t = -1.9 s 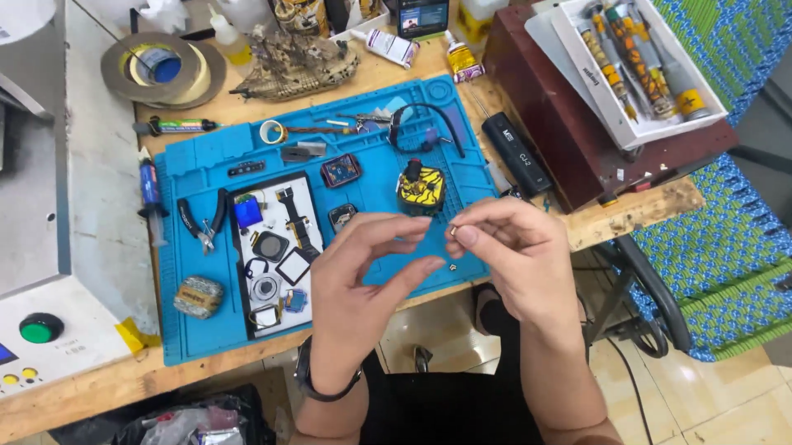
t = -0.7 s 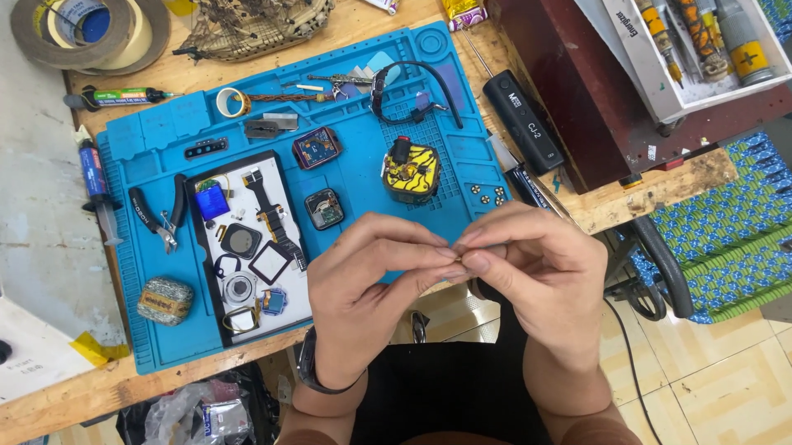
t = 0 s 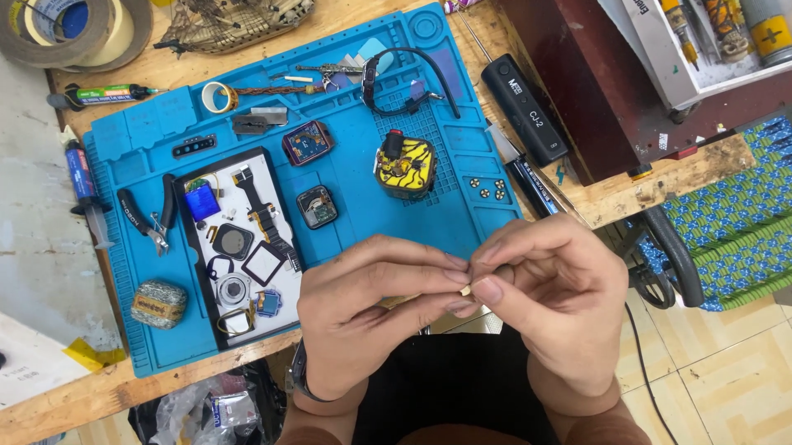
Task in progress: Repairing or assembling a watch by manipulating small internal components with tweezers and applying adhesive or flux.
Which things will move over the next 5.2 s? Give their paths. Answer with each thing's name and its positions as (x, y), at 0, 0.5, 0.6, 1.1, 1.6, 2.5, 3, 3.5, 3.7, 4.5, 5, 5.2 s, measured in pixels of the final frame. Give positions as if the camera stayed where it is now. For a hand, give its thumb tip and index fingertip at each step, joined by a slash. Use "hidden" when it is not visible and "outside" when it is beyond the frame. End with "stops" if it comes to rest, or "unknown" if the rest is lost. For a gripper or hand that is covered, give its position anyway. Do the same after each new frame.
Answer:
tiny gold watch component: (465, 290) (466, 300) (466, 301) (463, 299) (467, 296) (458, 252) hidden hidden hidden (462, 252) (458, 230) (458, 239)
left hand: (462, 296)/(458, 281) (462, 308)/(456, 287) (459, 308)/(456, 284) (456, 305)/(457, 282) (459, 303)/(460, 282) (450, 269)/(441, 236) (446, 269)/(452, 260) (446, 267)/(459, 257) (454, 273)/(463, 257) (458, 264)/(450, 225) (437, 251)/(426, 228) (451, 260)/(437, 245)
right hand: (475, 279)/(492, 264) (486, 289)/(496, 270) (483, 290)/(496, 272) (480, 290)/(491, 271) (474, 292)/(495, 271) (464, 253)/(484, 230) (460, 271)/(475, 243) (466, 269)/(490, 232) (469, 267)/(493, 230) (470, 251)/(496, 208) (467, 229)/(492, 187) (467, 238)/(494, 192)

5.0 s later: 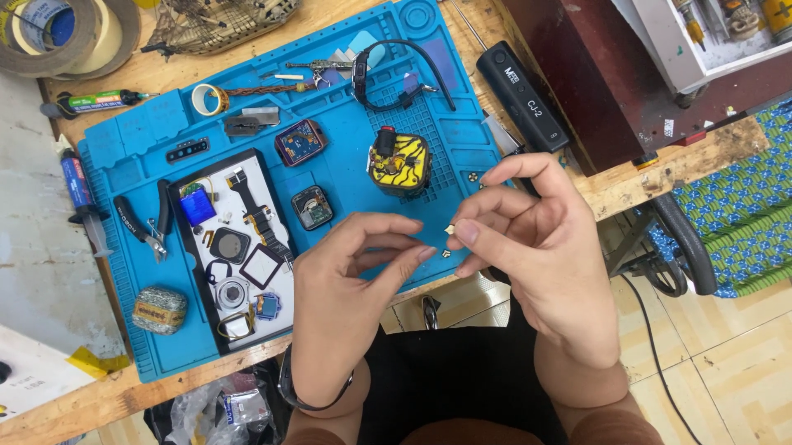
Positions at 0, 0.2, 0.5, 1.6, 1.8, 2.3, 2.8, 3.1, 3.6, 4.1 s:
tiny gold watch component: (450, 230) (451, 239) (456, 266) (455, 263) (454, 267) (443, 269) (456, 272) (393, 298) (308, 332) (418, 310)
black syringe with label: (507, 143) (507, 143) (507, 143) (507, 143) (507, 143) (507, 143) (507, 143) (361, 270) (375, 221) (601, 240)
left hand: (430, 251)/(418, 229) (443, 262)/(428, 247) (458, 278)/(446, 263) (459, 277)/(450, 249) (455, 274)/(453, 256) (444, 272)/(439, 258) (463, 275)/(452, 266) (329, 333)/(333, 318) (318, 335)/(307, 326) (425, 317)/(414, 304)
right hand: (460, 228)/(485, 183) (459, 238)/(486, 189) (465, 261)/(490, 207) (464, 260)/(496, 208) (463, 261)/(495, 209) (525, 245)/(538, 217) (593, 213)/(607, 196) (365, 298)/(372, 262) (390, 245)/(398, 233) (629, 257)/(625, 201)

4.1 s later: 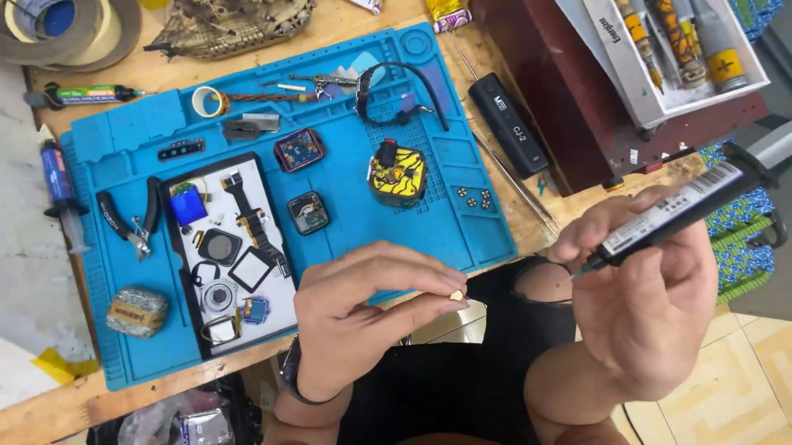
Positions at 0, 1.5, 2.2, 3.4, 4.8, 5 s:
tiny gold watch component: (457, 295) (488, 323) (490, 324) stops
black syringe with label: (674, 210) (652, 278) (658, 290) (647, 288) stops
left hand: (462, 302)/(454, 289) (491, 339)/(483, 310) (497, 342)/(480, 314) (500, 341)/(481, 312) stops
right hand: (642, 258)/(634, 212) (643, 316)/(635, 282) (622, 342)/(636, 299) (613, 337)/(633, 292) (613, 333)/(632, 287) (614, 331)/(632, 283)

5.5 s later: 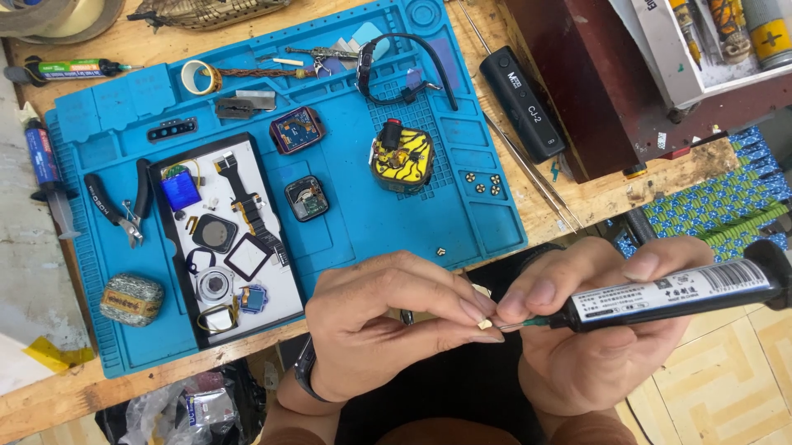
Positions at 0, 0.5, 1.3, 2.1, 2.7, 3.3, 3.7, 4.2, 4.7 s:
tiny gold watch component: (484, 324) (415, 300) (409, 315) (419, 347) (454, 316) (464, 321) (468, 316) stops
black syringe with label: (666, 294) (580, 189) (524, 195) stops
metal tweezers: (533, 173) (533, 173) (533, 173) (732, 222) (620, 319) (616, 363) (621, 351) (621, 346) (621, 340)
left hand: (493, 343)/(475, 315) (428, 306)/(403, 288) (413, 322)/(394, 310) (431, 357)/(406, 342) (464, 335)/(445, 312) (467, 339)/(456, 314) (469, 332)/(460, 307) stops
right hand: (618, 334)/(635, 278) (570, 239)/(589, 214) (549, 218)/(564, 198) (710, 270)/(735, 249) (601, 332)/(584, 307) (565, 359)/(557, 338) (555, 340)/(548, 331) (554, 341)/(545, 327) (557, 339)/(543, 326)

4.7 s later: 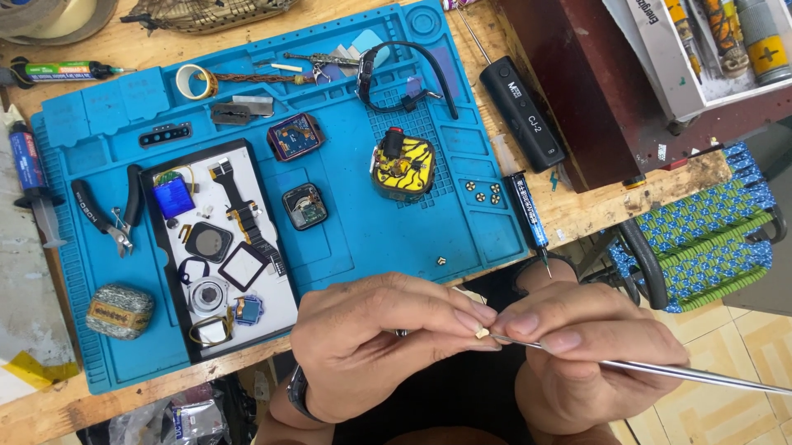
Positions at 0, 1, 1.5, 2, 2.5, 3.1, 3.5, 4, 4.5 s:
metal tweezers: (650, 368) (650, 358) (650, 355) (652, 355) (651, 353) stops
right hand: (569, 358)/(552, 343) (573, 350)/(558, 337) (574, 347)/(558, 330) (572, 349)/(555, 331) (574, 347)/(555, 328) stops

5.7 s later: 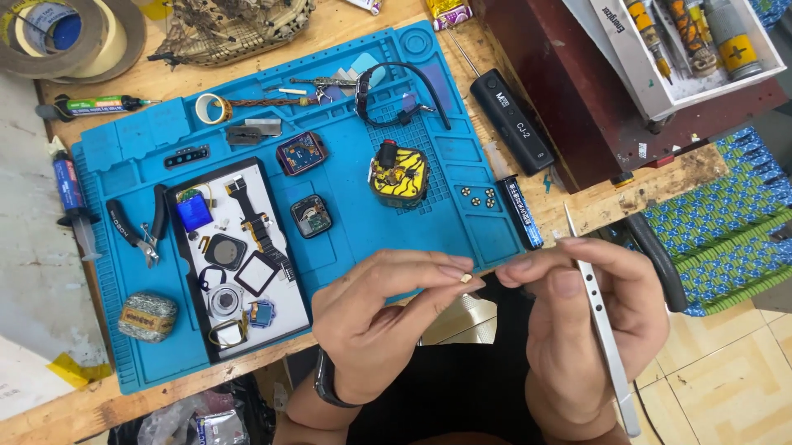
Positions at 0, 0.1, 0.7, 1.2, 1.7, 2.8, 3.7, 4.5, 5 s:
tiny gold watch component: (465, 278) (458, 272) (403, 242) (401, 237) (387, 227) (380, 239) (419, 249) (384, 244) (437, 293)
metal tweezers: (603, 324) (624, 334) (518, 343) (541, 325) (502, 326) (581, 335) (569, 332) (508, 341) (549, 358)
left hand: (469, 283)/(455, 275) (465, 279)/(449, 274) (414, 249)/(392, 248) (404, 247)/(395, 243) (381, 234)/(392, 241) (380, 243)/(375, 258) (414, 256)/(416, 246) (380, 250)/(392, 242) (439, 298)/(428, 292)
right hand: (565, 273)/(571, 247) (587, 285)/(569, 244) (435, 319)/(424, 293) (460, 298)/(449, 270) (449, 275)/(447, 254) (508, 292)/(495, 268) (509, 306)/(491, 277) (447, 298)/(456, 281) (514, 346)/(502, 315)

